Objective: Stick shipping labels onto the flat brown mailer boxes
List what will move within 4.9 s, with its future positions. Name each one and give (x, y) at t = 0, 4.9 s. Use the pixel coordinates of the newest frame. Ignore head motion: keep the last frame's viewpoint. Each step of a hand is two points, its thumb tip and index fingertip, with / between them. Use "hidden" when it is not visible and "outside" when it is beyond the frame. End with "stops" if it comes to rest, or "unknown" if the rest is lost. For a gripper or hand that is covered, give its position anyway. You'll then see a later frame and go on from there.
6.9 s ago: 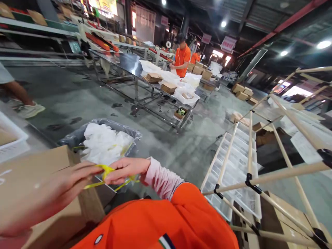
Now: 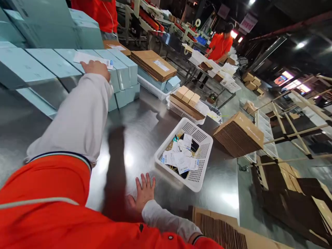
white shipping label: (93, 60) outside
left hand: (110, 66)/(99, 66) outside
right hand: (127, 197)/(136, 178) (233, 155)/(232, 162)

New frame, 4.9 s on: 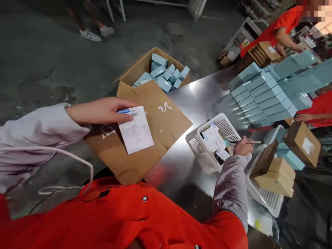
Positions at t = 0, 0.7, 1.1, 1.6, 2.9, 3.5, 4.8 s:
pen: (249, 142) (159, 121) (159, 121) (159, 121) (161, 121) (161, 120) (164, 120)
left hand: (138, 119)/(141, 110) (132, 137)/(141, 134) (130, 138)/(140, 136) (131, 138)/(140, 134) (131, 138)/(141, 134) stops
right hand: (251, 129)/(244, 127) (136, 112)/(146, 123) (141, 113)/(146, 126) (142, 114)/(147, 126) (146, 114)/(150, 126) (147, 115)/(150, 125) (149, 113)/(151, 125)

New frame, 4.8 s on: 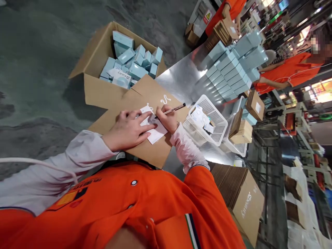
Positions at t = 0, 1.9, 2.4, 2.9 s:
white shipping label: (153, 125) (186, 149) (161, 201) (140, 186)
white shipping label: hidden hidden (140, 192) (119, 212)
left hand: (149, 132)/(155, 127) (194, 148)/(182, 137) (142, 197)/(146, 175) (113, 208)/(126, 166)
right hand: (157, 107)/(162, 117) (188, 151)/(189, 146) (166, 207)/(161, 201) (138, 197)/(135, 199)

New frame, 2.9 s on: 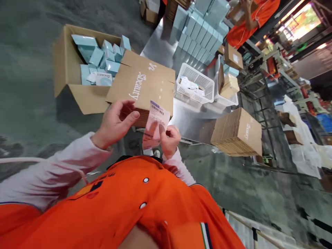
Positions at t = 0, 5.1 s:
white shipping label: (150, 140) (238, 162)
left hand: (144, 116)/(141, 108) (276, 140)/(275, 138)
right hand: (159, 126)/(158, 133) (243, 158)/(237, 161)

